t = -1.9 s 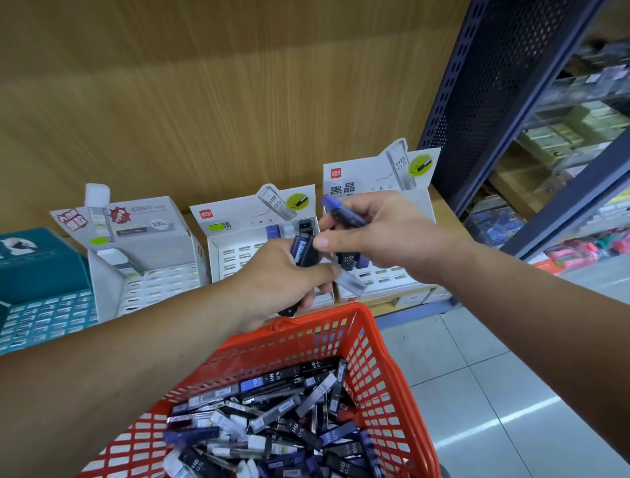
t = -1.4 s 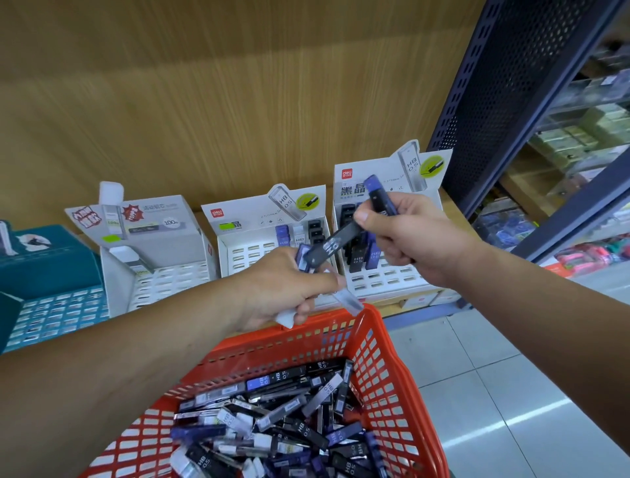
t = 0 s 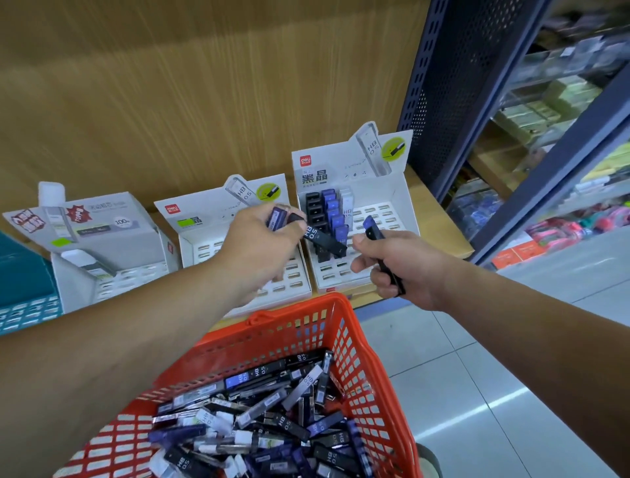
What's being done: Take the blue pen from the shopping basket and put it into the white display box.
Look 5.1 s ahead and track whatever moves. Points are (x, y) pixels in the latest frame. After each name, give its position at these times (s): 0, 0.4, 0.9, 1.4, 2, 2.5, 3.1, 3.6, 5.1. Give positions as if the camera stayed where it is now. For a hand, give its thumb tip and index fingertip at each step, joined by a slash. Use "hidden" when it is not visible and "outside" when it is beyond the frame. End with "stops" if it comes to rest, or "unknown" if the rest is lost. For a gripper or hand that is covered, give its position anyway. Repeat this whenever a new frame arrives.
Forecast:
blue lead refill case: (375, 235) (384, 233) (364, 231) (344, 229) (375, 251) (383, 251) (353, 243) (347, 247) (327, 249)
black lead refill case: (324, 241) (328, 255) (328, 262) (327, 253) (327, 253) (327, 253) (327, 253) (327, 253) hidden
black lead refill case: (391, 274) (396, 268) (384, 250) (365, 259) (325, 262) (330, 268) stops
translucent gray lead case: hidden hidden hidden hidden hidden hidden (265, 234) (286, 263) hidden
white-capped clear lead case: hidden hidden hidden hidden hidden hidden (268, 280) (284, 282) (89, 276)
dark blue lead refill case: (278, 219) (298, 232) (318, 246) (304, 222) (300, 231) (314, 253) (262, 273) (273, 277) (92, 285)
left hand: (300, 222)/(304, 223) (315, 238)/(313, 230) (327, 252)/(336, 232) (336, 234)/(327, 227) (322, 239)/(317, 232) (329, 262)/(336, 247) (300, 242)/(302, 259) (298, 233)/(314, 258) (73, 225)/(96, 253)
right hand: (355, 241)/(355, 251) (370, 237)/(365, 261) (376, 226)/(360, 253) (352, 234)/(337, 260) (367, 235)/(359, 261) (374, 238)/(364, 249) (354, 241)/(358, 235) (349, 247)/(349, 239) (109, 307)/(122, 295)

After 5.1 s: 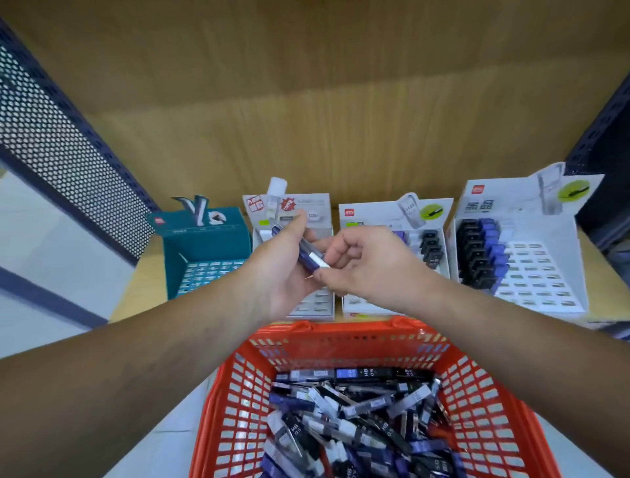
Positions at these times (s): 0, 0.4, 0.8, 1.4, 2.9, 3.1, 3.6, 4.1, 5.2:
translucent gray lead case: hidden hidden hidden hidden (400, 238) (411, 243) stops
white-capped clear lead case: (310, 253) (280, 254) (278, 239) (271, 246) stops
dark blue lead refill case: (306, 260) (237, 257) (235, 249) (246, 274) (353, 258) (364, 258) (376, 254) (384, 244) (395, 246)
left hand: (303, 213)/(315, 237) (229, 225)/(241, 239) (247, 244)/(259, 260) (255, 289)/(253, 290) (355, 264)/(355, 272) (374, 262)/(368, 264) (372, 266)/(373, 258) (387, 242)/(394, 248) (391, 245)/(397, 246)
right hand: (320, 280)/(332, 273) (299, 265)/(308, 258) (287, 226)/(281, 218) (274, 242)/(272, 241) (406, 226)/(405, 228) (420, 235)/(417, 236) (424, 245)/(417, 246) (420, 245)/(417, 242) (434, 261)/(425, 245)

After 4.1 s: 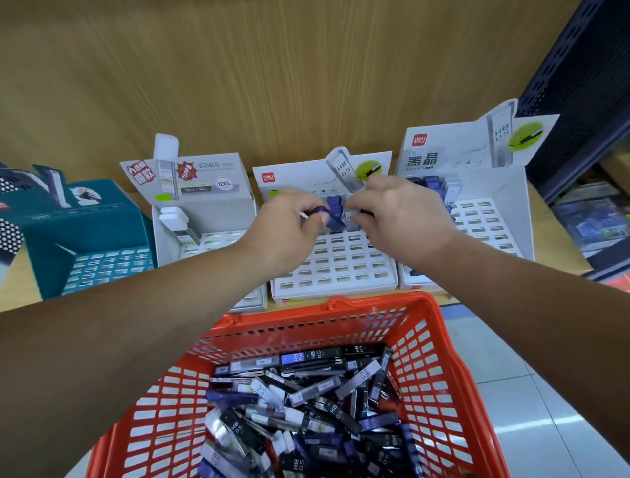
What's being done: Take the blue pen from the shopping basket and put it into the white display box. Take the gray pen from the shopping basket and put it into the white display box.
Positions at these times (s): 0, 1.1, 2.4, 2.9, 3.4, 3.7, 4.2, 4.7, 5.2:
dark blue lead refill case: (321, 214) (335, 216) stops
red shopping basket: (300, 394) (300, 394) (295, 434) (393, 423) (407, 441) stops
left hand: (319, 213)/(328, 219) (326, 216)/(332, 216) (302, 447)/(303, 447) outside/(341, 476) outside/(318, 464) outside/(341, 400) (332, 456)/(346, 384) (333, 429)/(324, 376) (341, 428)/(332, 379)
right hand: (359, 213)/(355, 209) (377, 231)/(366, 212) (399, 477)/(417, 431) (506, 457)/(532, 420) (404, 464)/(418, 428) (391, 431)/(402, 384) (383, 465)/(395, 366) (379, 419)/(394, 368) (389, 412)/(399, 375)

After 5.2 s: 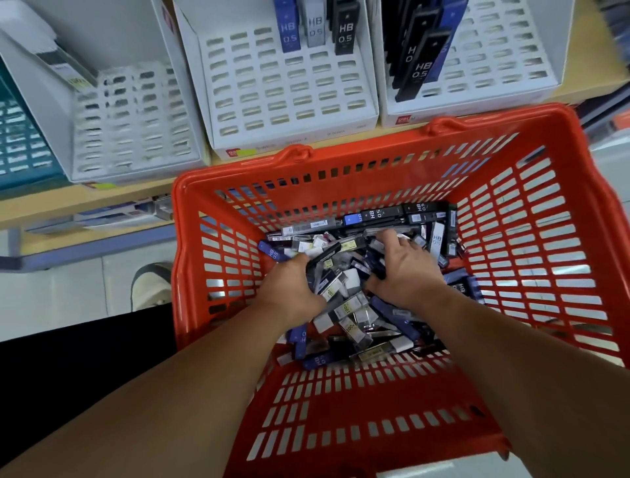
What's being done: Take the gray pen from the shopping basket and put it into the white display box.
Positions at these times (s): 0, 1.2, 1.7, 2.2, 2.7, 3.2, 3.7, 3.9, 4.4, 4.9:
black HB lead case: hidden hidden (381, 244) (395, 229) outside outside outside outside (575, 11) (599, 4)
translucent gray lead case: hidden (308, 260) (307, 254) (318, 247) (367, 67) outside outside outside outside outside
translucent gray lead case: hidden (301, 325) (314, 324) (305, 326) (247, 313) (260, 87) outside outside hidden hidden
translucent gray lead case: hidden hidden hidden (291, 340) (207, 350) (208, 119) outside outside hidden hidden
bunch of dark lead cases: hidden hidden hidden hidden outside (624, 32) (598, 22) hidden hidden hidden
left hand: (320, 295)/(309, 252) (335, 264)/(311, 261) (338, 270)/(327, 266) (367, 259)/(328, 240) (501, 172)/(437, 149) outside outside outside outside outside
right hand: (369, 276)/(380, 241) (379, 264)/(392, 244) (369, 252)/(375, 252) (367, 240)/(380, 242) outside/(494, 15) outside outside outside (557, 24)/(549, 33) (559, 15)/(554, 21)

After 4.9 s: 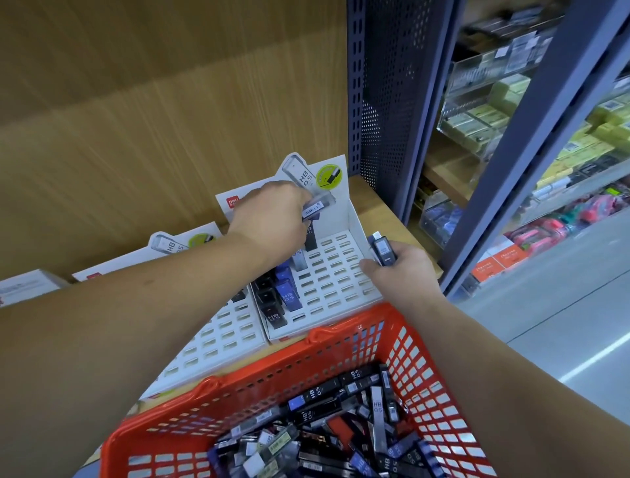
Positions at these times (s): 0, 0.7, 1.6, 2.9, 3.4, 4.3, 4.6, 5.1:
black HB lead case: (310, 237) (311, 240) (296, 228) stops
black HB lead case: (384, 249) (378, 247) (328, 242) (310, 205) (305, 233) (307, 240) (302, 237) (302, 237)
translucent gray lead case: hidden (364, 235) (360, 217) (368, 199) (380, 242) (359, 240) (320, 240) (295, 259)
translucent gray lead case: (317, 205) (317, 218) (278, 193) (248, 191) (285, 202) (299, 208) (252, 211) (229, 214)
translucent gray lead case: hidden hidden (258, 276) (263, 282) hidden hidden (226, 302) (230, 303)
translucent gray lead case: hidden hidden (243, 292) (254, 298) hidden hidden (212, 312) (222, 320)
purple-blue lead case: hidden hidden (289, 201) (264, 195) (295, 208) (272, 217) (264, 220) (244, 223)
bunch of dark lead cases: hidden (371, 232) (371, 269) (378, 240) (392, 257) (377, 253) (372, 282) hidden
left hand: (300, 216)/(305, 219) (299, 226)/(298, 232) (300, 209)/(293, 216) (280, 202)/(275, 206) (295, 213)/(283, 223) (301, 224)/(292, 231) (273, 232)/(255, 242) (264, 234)/(258, 234)
right hand: (365, 257)/(364, 260) (377, 218)/(344, 229) (329, 231)/(323, 231) (342, 195)/(341, 210) (379, 221)/(359, 222) (358, 216)/(342, 217) (316, 219)/(318, 219) (294, 260)/(294, 250)

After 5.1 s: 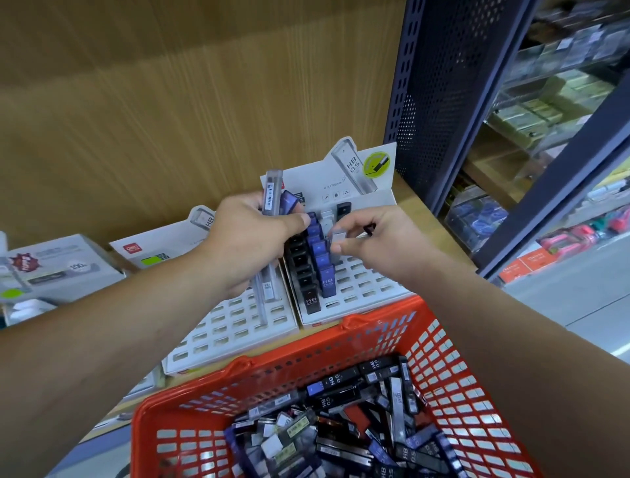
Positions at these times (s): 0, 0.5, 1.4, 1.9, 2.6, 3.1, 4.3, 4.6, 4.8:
translucent gray lead case: (273, 193) (284, 203) (349, 213) (336, 237) (340, 254) hidden (338, 259) stops
translucent gray lead case: (269, 284) (269, 294) (266, 284) (263, 284) (279, 267) (297, 258) (331, 240) (333, 216) (349, 228)
translucent gray lead case: (260, 301) (256, 309) (253, 295) (246, 299) (269, 280) (298, 275) (344, 227) (402, 203) (398, 189)
purple-blue lead case: (287, 203) (300, 215) (301, 191) (298, 198) (260, 187) (247, 178) (275, 203) (278, 210) (295, 221)
bunch of dark lead cases: hidden hidden (419, 286) hidden hidden hidden (443, 295) (467, 294) (446, 294)
left hand: (307, 217)/(300, 216) (314, 228)/(305, 233) (329, 202)/(319, 205) (321, 209)/(315, 221) (286, 171)/(284, 198) (267, 154)/(275, 182) (303, 225)/(308, 217) (300, 237)/(304, 223) (321, 250)/(318, 239)
right hand: (333, 246)/(333, 236) (344, 233)/(348, 218) (366, 210)/(365, 233) (330, 233)/(331, 224) (347, 259)/(343, 255) (293, 232)/(309, 270) (355, 243)/(377, 259) (405, 219)/(399, 231) (375, 212)/(392, 232)

